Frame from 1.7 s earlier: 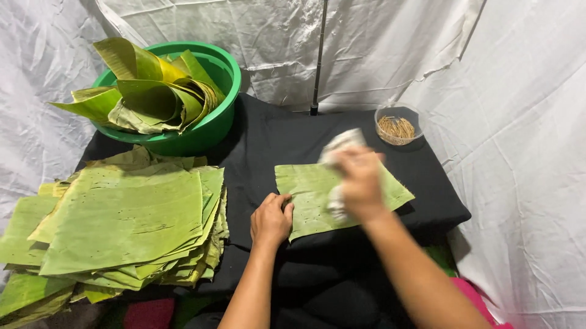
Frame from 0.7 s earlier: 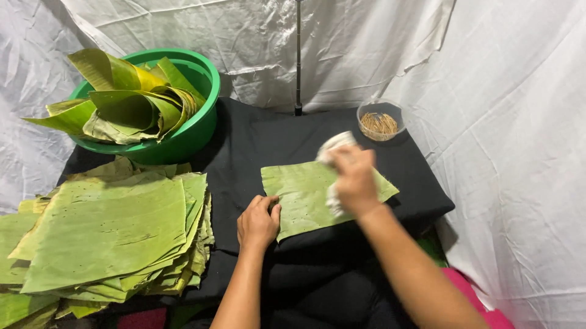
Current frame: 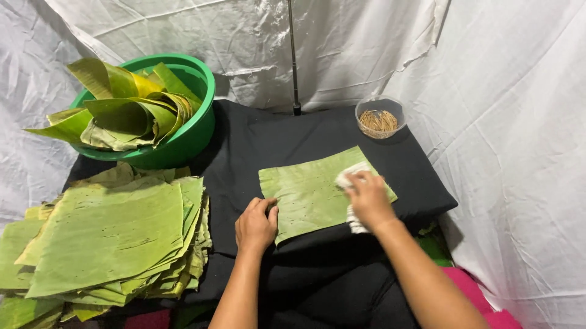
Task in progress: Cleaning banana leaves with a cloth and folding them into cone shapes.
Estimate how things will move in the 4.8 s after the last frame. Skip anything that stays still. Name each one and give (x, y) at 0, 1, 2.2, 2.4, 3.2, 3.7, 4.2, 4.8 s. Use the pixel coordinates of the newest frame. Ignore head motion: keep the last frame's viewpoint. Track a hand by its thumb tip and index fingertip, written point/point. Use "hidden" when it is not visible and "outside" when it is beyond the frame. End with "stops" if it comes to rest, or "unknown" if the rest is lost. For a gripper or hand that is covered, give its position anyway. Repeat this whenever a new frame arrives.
white checked cloth: (355, 190) (337, 170) (377, 192) (358, 187) (351, 185) (310, 176) (255, 158) (326, 177)
left hand: (274, 209)/(274, 203) (274, 209)/(274, 203) (269, 209)/(269, 202) (269, 208)/(267, 200) (366, 193)/(350, 182) (322, 181)/(315, 163) (253, 160)/(252, 139) (332, 178)/(329, 161)
right hand: (347, 190)/(346, 178) (337, 167)/(329, 159) (375, 183)/(372, 174) (357, 178)/(355, 169) (372, 188)/(369, 173) (376, 186)/(372, 168) stops

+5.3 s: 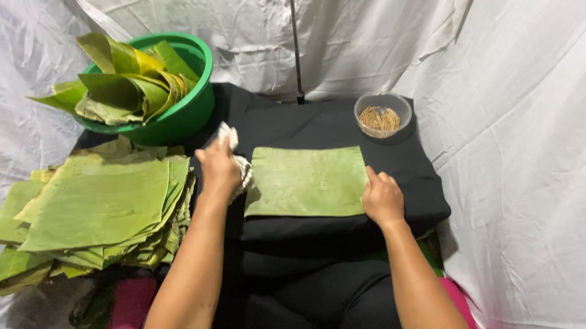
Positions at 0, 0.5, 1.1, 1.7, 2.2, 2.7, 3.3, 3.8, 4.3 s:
white checked cloth: (233, 161) (328, 193) (273, 154) (297, 162) (277, 145) (286, 180) (319, 185) (296, 190) (261, 167)
left hand: (226, 155)/(227, 139) (334, 189)/(331, 175) (270, 157)/(270, 137) (297, 158)/(299, 146) (276, 144)/(277, 127) (286, 174)/(287, 160) (320, 181)/(323, 160) (296, 188)/(299, 172) (265, 172)/(264, 149)

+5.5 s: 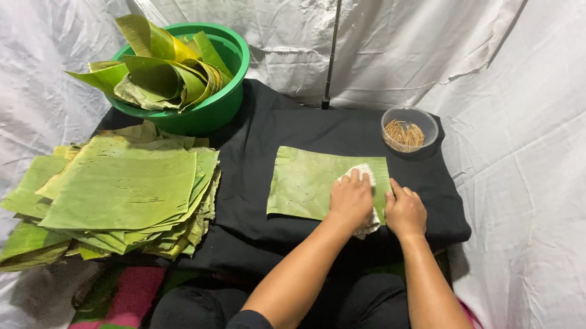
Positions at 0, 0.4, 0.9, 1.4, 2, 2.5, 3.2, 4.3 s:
white checked cloth: (363, 196) (289, 174) (373, 189) (287, 167) (356, 201) (259, 202) (253, 200) (355, 200)
rectangular banana leaf piece: (327, 186) (327, 186) (327, 186) (327, 186) (327, 186) (330, 188) (328, 202) (330, 192)
left hand: (366, 190)/(364, 176) (299, 170)/(293, 157) (377, 186)/(380, 171) (285, 161)/(286, 148) (359, 200)/(358, 183) (262, 193)/(259, 179) (250, 187)/(246, 172) (360, 194)/(360, 183)
right hand: (387, 195)/(391, 181) (386, 196)/(391, 182) (391, 197)/(394, 183) (386, 197)/(391, 183) (388, 196)/(392, 182) (388, 194)/(391, 190) (399, 199)/(384, 193) (377, 197)/(387, 189)

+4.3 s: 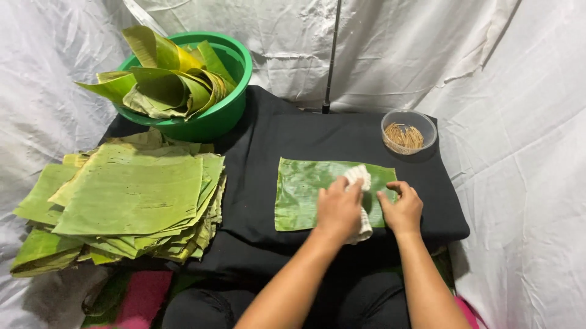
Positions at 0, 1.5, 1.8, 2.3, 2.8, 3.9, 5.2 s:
white checked cloth: (357, 199) (286, 202) (319, 192) (325, 203) (315, 182) (349, 193) (338, 184)
left hand: (362, 194)/(362, 182) (288, 199)/(286, 186) (317, 192)/(323, 175) (342, 206)/(338, 191) (317, 183)/(316, 174) (356, 192)/(360, 177) (342, 177)/(341, 163)

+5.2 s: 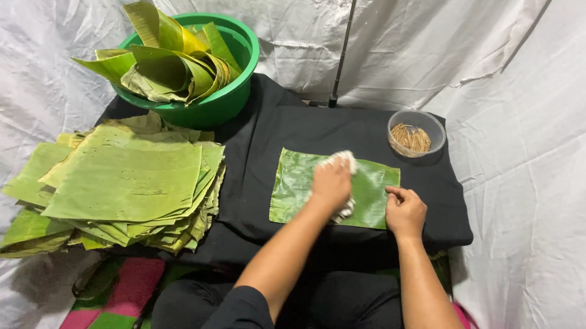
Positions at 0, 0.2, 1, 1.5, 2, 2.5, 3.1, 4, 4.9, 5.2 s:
white checked cloth: (342, 183) (302, 171) (334, 203) (305, 200) (288, 207) (308, 202) (305, 192) (317, 182) (390, 195) (295, 197)
left hand: (346, 176)/(346, 162) (305, 163)/(304, 150) (337, 196)/(339, 180) (302, 198)/(305, 178) (294, 202)/(294, 186) (310, 202)/(297, 170) (281, 198)/(277, 182) (282, 198)/(278, 183) (281, 198)/(279, 188) (278, 198)/(276, 194)
right hand: (390, 199)/(387, 192) (390, 199)/(386, 191) (389, 196)/(386, 189) (388, 197)/(385, 191) (387, 200)/(384, 193) (385, 194)/(387, 188) (294, 199)/(301, 181) (310, 184)/(310, 173) (394, 194)/(389, 174) (285, 199)/(277, 177)

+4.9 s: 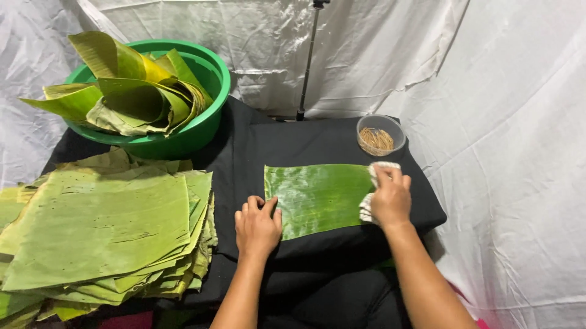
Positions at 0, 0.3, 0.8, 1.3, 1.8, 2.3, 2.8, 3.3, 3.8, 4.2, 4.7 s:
white checked cloth: (379, 188) (293, 208) (364, 183) (287, 193) (365, 173) (300, 212) (381, 195) (294, 217) (384, 207) (281, 194) (365, 182)
right hand: (382, 186)/(374, 169) (284, 211)/(271, 191) (363, 186)/(356, 170) (279, 196)/(270, 186) (361, 171)/(352, 162) (293, 213)/(280, 199) (375, 195)/(370, 183) (286, 219)/(276, 203) (382, 205)/(377, 193) (275, 192)/(269, 181) (361, 178)/(356, 172)

